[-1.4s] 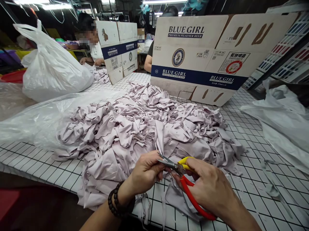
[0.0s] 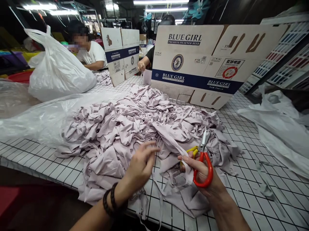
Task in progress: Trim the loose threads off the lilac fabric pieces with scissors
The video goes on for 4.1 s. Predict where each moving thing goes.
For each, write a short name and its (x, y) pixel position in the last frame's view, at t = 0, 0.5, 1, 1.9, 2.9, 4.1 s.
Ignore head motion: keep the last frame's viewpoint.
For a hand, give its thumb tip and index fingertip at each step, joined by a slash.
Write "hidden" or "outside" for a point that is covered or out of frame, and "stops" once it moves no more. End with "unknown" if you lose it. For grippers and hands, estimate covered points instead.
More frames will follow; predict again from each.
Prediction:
red and yellow scissors: (201, 151) (221, 149) (243, 145) (241, 161) (192, 161) (192, 181)
lilac fabric piece with straps: (178, 153) (186, 145) (185, 146) (188, 176) (176, 178) (174, 183)
left hand: (154, 154)/(163, 149) (168, 132)/(163, 140) (156, 143)/(155, 142) (178, 176)/(168, 175) (182, 167)/(185, 179) (179, 169)/(176, 185)

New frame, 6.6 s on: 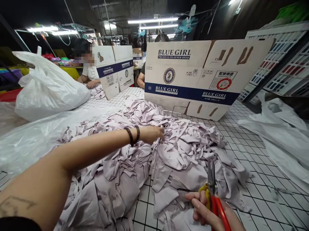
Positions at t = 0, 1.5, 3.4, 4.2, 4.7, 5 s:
red and yellow scissors: (212, 194) (190, 196) (163, 199) (148, 191) (110, 218) (127, 204)
lilac fabric piece with straps: (164, 136) (161, 181) (154, 182) (111, 224) outside outside
left hand: (165, 134)/(166, 129) (153, 218)/outside unknown
right hand: (191, 194)/(196, 206) (163, 210)/(175, 206) (150, 221)/(153, 210) (130, 211)/(146, 195) outside/(113, 218) outside/(129, 207)

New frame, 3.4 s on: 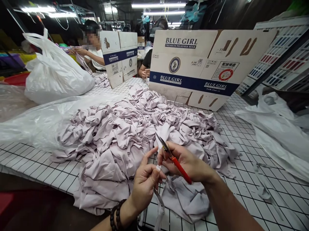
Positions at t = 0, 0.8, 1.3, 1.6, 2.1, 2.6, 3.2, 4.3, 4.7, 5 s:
red and yellow scissors: (170, 155) (160, 147) (133, 161) (143, 156) (221, 183) (216, 113) (177, 142) (175, 164) (181, 180) (179, 179)
lilac fabric piece with straps: (163, 144) (137, 159) (118, 186) (113, 165) (152, 139) (161, 149) (147, 173) (160, 182) (165, 184) (164, 185)
right hand: (160, 168)/(162, 162) (148, 157)/(157, 153) (126, 189)/(133, 164) (137, 176)/(144, 160) (201, 197)/(201, 187) (178, 139)/(187, 130) (158, 157)/(166, 148) (162, 167)/(167, 166) (176, 190)/(184, 184) (174, 189)/(181, 182)

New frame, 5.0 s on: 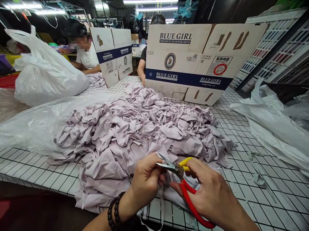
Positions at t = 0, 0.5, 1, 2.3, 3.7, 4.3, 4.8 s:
red and yellow scissors: (180, 172) (180, 174) (180, 175) (213, 165) (175, 130) (181, 164) (186, 179)
lilac fabric piece with straps: (167, 178) (167, 180) (166, 181) (177, 171) (170, 173) (167, 181) (169, 186)
left hand: (163, 163)/(165, 177) (162, 165)/(165, 179) (166, 165)/(165, 178) (160, 188)/(162, 181) (176, 173)/(180, 180) (168, 167)/(173, 180) (167, 169)/(168, 187)
right hand: (176, 182)/(182, 175) (175, 181)/(185, 181) (174, 179)/(188, 184) (194, 170)/(201, 174) (169, 140)/(171, 135) (166, 171)/(174, 168) (183, 189)/(188, 183)

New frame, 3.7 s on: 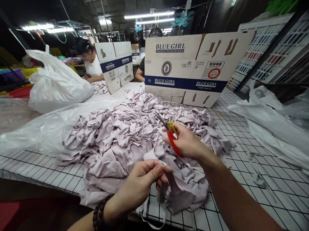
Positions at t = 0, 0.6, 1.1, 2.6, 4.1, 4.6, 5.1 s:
red and yellow scissors: (169, 130) (175, 160) (180, 174) (178, 179) hidden (194, 150) (182, 138)
lilac fabric piece with straps: (167, 170) (165, 179) (167, 184) (168, 187) (173, 133) hidden hidden
lilac fabric piece with straps: hidden hidden hidden hidden (159, 108) (164, 125) (163, 135)
left hand: (166, 165)/(172, 173) (161, 162)/(166, 174) (162, 164)/(163, 181) (165, 168)/(167, 182) (158, 102)/(156, 103) (161, 120)/(157, 129) (169, 212)/(161, 217)
right hand: (163, 138)/(166, 134) (161, 166)/(169, 164) (177, 184)/(182, 178) (171, 184)/(190, 190) unknown

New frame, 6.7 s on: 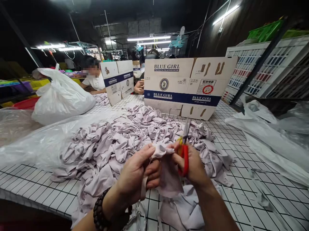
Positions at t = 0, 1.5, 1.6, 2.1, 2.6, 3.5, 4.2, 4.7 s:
red and yellow scissors: (184, 144) (176, 173) (186, 176) (176, 189) (176, 190) (176, 193) (193, 181) (149, 160)
lilac fabric piece with straps: (167, 168) (162, 178) (163, 178) (162, 186) (160, 190) (160, 188) (162, 185) (157, 194)
left hand: (157, 146)/(154, 157) (157, 168)/(160, 182) (157, 168)/(161, 182) (159, 175)/(160, 190) (160, 176)/(162, 192) (161, 175)/(161, 193) (144, 189)/(145, 209) (148, 211)/(147, 223)
right hand: (168, 151)/(175, 148) (166, 177)/(170, 176) (172, 182)/(179, 181) (169, 206)/(179, 197) (170, 202)/(180, 200) (171, 200)/(185, 206) (181, 187)/(185, 182) (154, 163)/(152, 163)

